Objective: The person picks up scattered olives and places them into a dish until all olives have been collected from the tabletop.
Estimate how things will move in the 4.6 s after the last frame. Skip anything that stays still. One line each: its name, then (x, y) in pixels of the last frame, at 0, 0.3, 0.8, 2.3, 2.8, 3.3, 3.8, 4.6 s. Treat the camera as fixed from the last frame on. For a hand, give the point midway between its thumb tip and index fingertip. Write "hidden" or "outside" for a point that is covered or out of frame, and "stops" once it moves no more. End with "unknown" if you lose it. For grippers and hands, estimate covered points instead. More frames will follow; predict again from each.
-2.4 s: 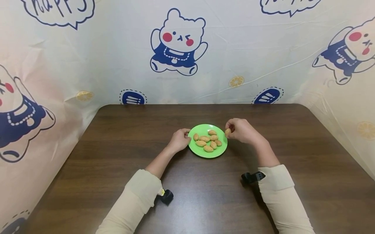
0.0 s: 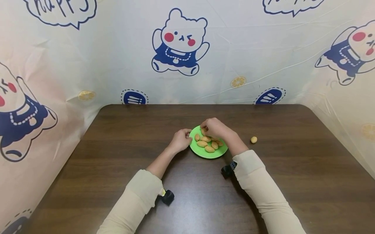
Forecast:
tan oval olive: (254, 140) (254, 140) hidden hidden (253, 140) (250, 138) (243, 137) (230, 137)
right hand: (196, 130) (202, 130) (220, 132) (246, 138) (247, 140) (244, 138) (237, 137) (224, 136)

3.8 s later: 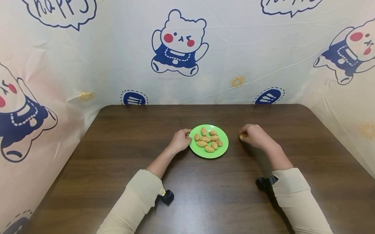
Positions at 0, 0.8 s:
tan oval olive: (242, 137) (229, 136)
right hand: (236, 136) (224, 136)

